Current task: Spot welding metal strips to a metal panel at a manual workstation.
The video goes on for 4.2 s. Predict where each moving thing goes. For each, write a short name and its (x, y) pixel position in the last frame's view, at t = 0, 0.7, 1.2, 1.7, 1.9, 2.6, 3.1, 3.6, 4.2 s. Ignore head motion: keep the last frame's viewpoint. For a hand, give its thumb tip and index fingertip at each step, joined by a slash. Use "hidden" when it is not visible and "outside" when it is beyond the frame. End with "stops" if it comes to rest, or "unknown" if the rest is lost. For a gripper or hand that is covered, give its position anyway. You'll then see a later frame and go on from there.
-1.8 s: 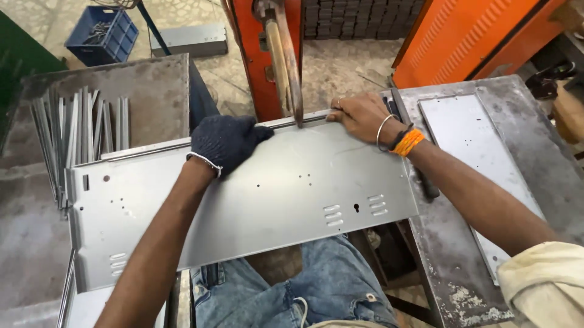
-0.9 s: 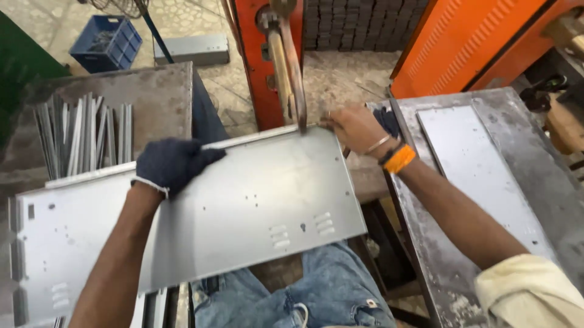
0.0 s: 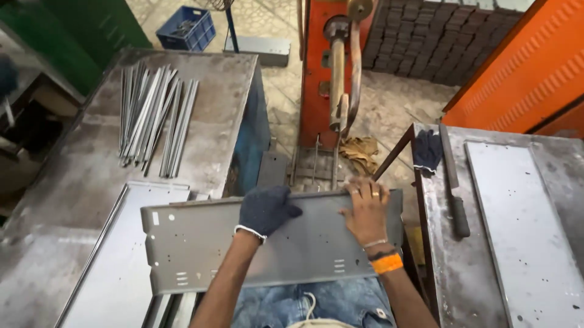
vented grey metal panel: (272, 241) (246, 258) (254, 247) (188, 257) (142, 260) (201, 200) stops
vented grey metal panel: (525, 232) (525, 232) (525, 232) (525, 232) (525, 232) (525, 232) (539, 231) (542, 219) (461, 151)
long metal spacer bar: (297, 197) (274, 206) (291, 206) (386, 213) (373, 225) (360, 220) (499, 233) (525, 218) (430, 176)
left hand: (300, 209)/(284, 200) (288, 211)/(276, 202) (283, 219)/(275, 195) (194, 207)/(191, 208) (110, 236)/(107, 239) (363, 220)/(370, 224) (415, 237)/(419, 239) (416, 229)/(420, 233) (391, 202)/(399, 205)
right hand: (339, 210)/(346, 185) (295, 214)/(292, 195) (325, 202)/(321, 196) (402, 222)/(405, 217) (378, 231)/(384, 229) (374, 247)/(383, 238) (500, 233)/(499, 230) (527, 228)/(532, 222) (464, 184)/(457, 172)

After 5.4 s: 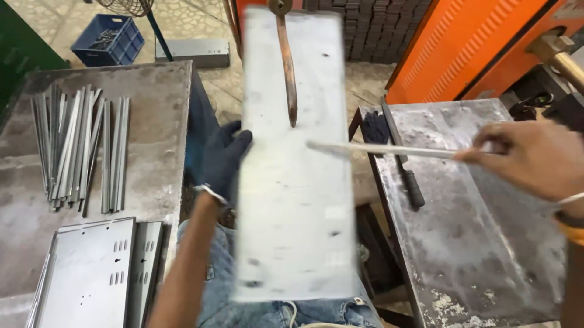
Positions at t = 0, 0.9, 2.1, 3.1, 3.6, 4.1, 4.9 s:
vented grey metal panel: (294, 159) (273, 146) (279, 137) (275, 129) (270, 143) (279, 147) (273, 146)
long metal spacer bar: (438, 153) (280, 101) (313, 86) (305, 82) (288, 88) (290, 88) (283, 90)
thin metal strip: hidden hidden (112, 125) (133, 143) (34, 112) (182, 141) (269, 98)
left hand: (245, 134)/(245, 125) (186, 88)/(198, 89) (117, 154)/(114, 154) (144, 197)/(134, 203) (60, 227)/(69, 220) unknown
right hand: (458, 168)/(478, 160) (302, 96)/(314, 83) (315, 88)/(317, 85) (311, 84)/(314, 81) (297, 86)/(299, 84) (297, 87)/(294, 81) (298, 88)/(304, 88)

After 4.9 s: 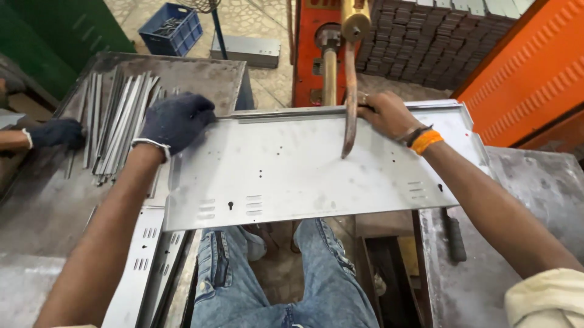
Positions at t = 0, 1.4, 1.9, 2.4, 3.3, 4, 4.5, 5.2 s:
vented grey metal panel: (319, 166) (323, 163) (325, 165) (323, 171) (343, 208) (390, 219) (395, 214) (449, 221)
long metal spacer bar: (339, 109) (328, 110) (333, 110) (333, 113) (353, 142) (404, 153) (411, 153) (456, 160)
thin metal strip: (324, 116) (320, 116) (326, 114) (331, 118) (351, 147) (401, 159) (406, 158) (451, 165)
left hand: (215, 112)/(212, 107) (208, 106)/(219, 94) (223, 112)/(226, 103) (219, 121)/(224, 111) (234, 150)/(238, 140) (281, 148)/(287, 141) (299, 142)/(294, 139) (339, 135)/(338, 140)
right hand: (356, 110)/(361, 111) (338, 115)/(339, 113) (338, 115)/(343, 112) (364, 114)/(376, 119) (378, 147)/(389, 146) (411, 159)/(425, 162) (419, 161)/(438, 167) (455, 170)/(478, 172)

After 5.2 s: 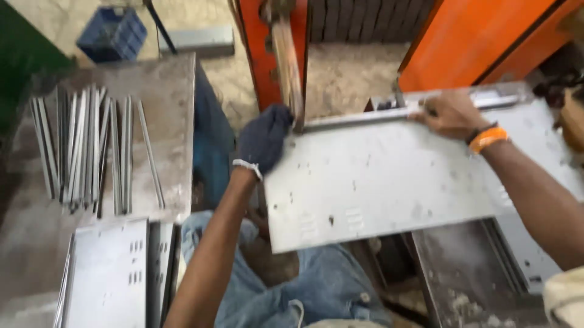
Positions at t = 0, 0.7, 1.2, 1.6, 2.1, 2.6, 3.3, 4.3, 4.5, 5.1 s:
vented grey metal panel: (411, 173) (293, 190) (248, 202) (231, 201) (187, 217) (176, 216) (246, 292) (158, 311) outside (171, 268)
long metal spacer bar: (406, 112) (302, 118) (278, 125) (261, 124) (228, 130) (212, 139) (256, 206) (375, 180) (335, 197) (288, 211)
thin metal strip: (403, 118) (299, 128) (275, 136) (263, 133) (225, 144) (202, 147) (248, 248) outside outside (52, 311)
left hand: (284, 112)/(287, 118) (185, 137)/(171, 128) (274, 130)/(260, 127) (267, 131)/(240, 138) (236, 137)/(211, 143) (212, 146)/(192, 149) (272, 208)/(245, 211) (154, 249)/(158, 246) (68, 316)/(64, 321) (274, 209)/(286, 207)
right hand: (410, 122)/(433, 119) (355, 118)/(366, 117) (319, 124)/(324, 117) (326, 124)/(332, 122) (317, 119)/(324, 115) (333, 122)/(328, 120) (315, 201)/(313, 179) (395, 194)/(403, 188) (362, 206)/(367, 200) (326, 223)/(332, 218)

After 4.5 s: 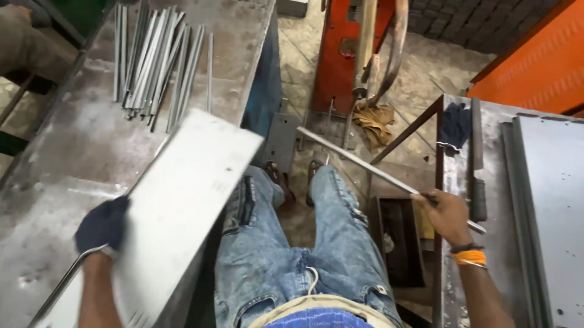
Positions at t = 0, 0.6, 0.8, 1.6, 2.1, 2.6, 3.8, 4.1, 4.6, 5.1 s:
vented grey metal panel: (151, 228) (165, 185) stops
vented grey metal panel: (555, 219) (555, 219) (555, 219) outside (580, 176) outside (376, 97) (370, 95) (368, 93) (363, 91)
long metal spacer bar: (391, 179) (344, 176) (445, 204) outside outside outside (405, 77) (402, 53) (422, 55) (398, 41)
thin metal strip: (114, 214) (138, 186) stops
left hand: (127, 199)/(121, 203) (331, 170)/(341, 172) (435, 204)/(434, 206) (461, 205)/(459, 211) (495, 165)/(498, 159) (474, 159)/(466, 151) (357, 143)/(372, 128) (348, 148)/(360, 131) (212, 115)/(201, 111) (213, 139)/(213, 145)
right hand: (416, 196)/(422, 192) (379, 199)/(384, 196) (434, 213)/(442, 207) (573, 205)/(578, 201) outside outside (415, 79)/(423, 70) (414, 54)/(415, 48) (414, 47)/(423, 55) (406, 49)/(407, 45)

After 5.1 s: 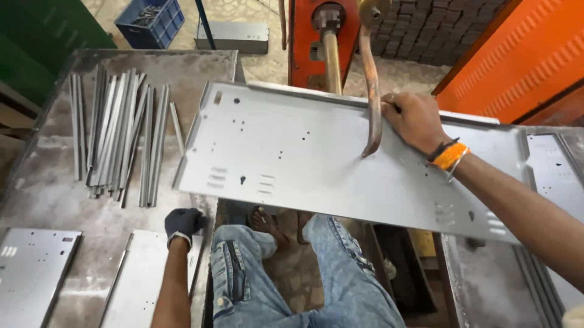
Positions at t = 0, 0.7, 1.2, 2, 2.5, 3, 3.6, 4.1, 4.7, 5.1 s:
vented grey metal panel: (351, 159) (360, 166) (359, 163) (351, 170) (362, 168) (362, 165) (364, 166) (360, 164) (354, 167) (372, 212)
long metal spacer bar: (372, 102) (361, 104) (359, 102) (353, 106) (356, 104) (359, 107) (362, 106) (370, 104) (364, 103) (383, 142)
thin metal strip: (181, 146) (174, 175) (153, 153) (314, 138) (352, 115) (355, 112) (358, 112) (364, 110) (360, 108) (381, 147)
left hand: (194, 212)/(195, 217) (171, 233)/(172, 230) (44, 254)/(56, 255) (218, 162)/(207, 164) (226, 132)/(222, 125) (231, 125)/(227, 120) (225, 122)/(230, 115) (244, 116)/(245, 103) (236, 119)/(238, 112) (249, 159)/(253, 148)
right hand: (382, 109)/(381, 104) (376, 104)/(379, 104) (377, 100)/(373, 102) (364, 102)/(366, 96) (379, 104)/(384, 107) (374, 112)/(376, 110) (375, 112)/(376, 101) (381, 108)/(380, 107) (393, 104)/(404, 104) (412, 146)/(421, 145)

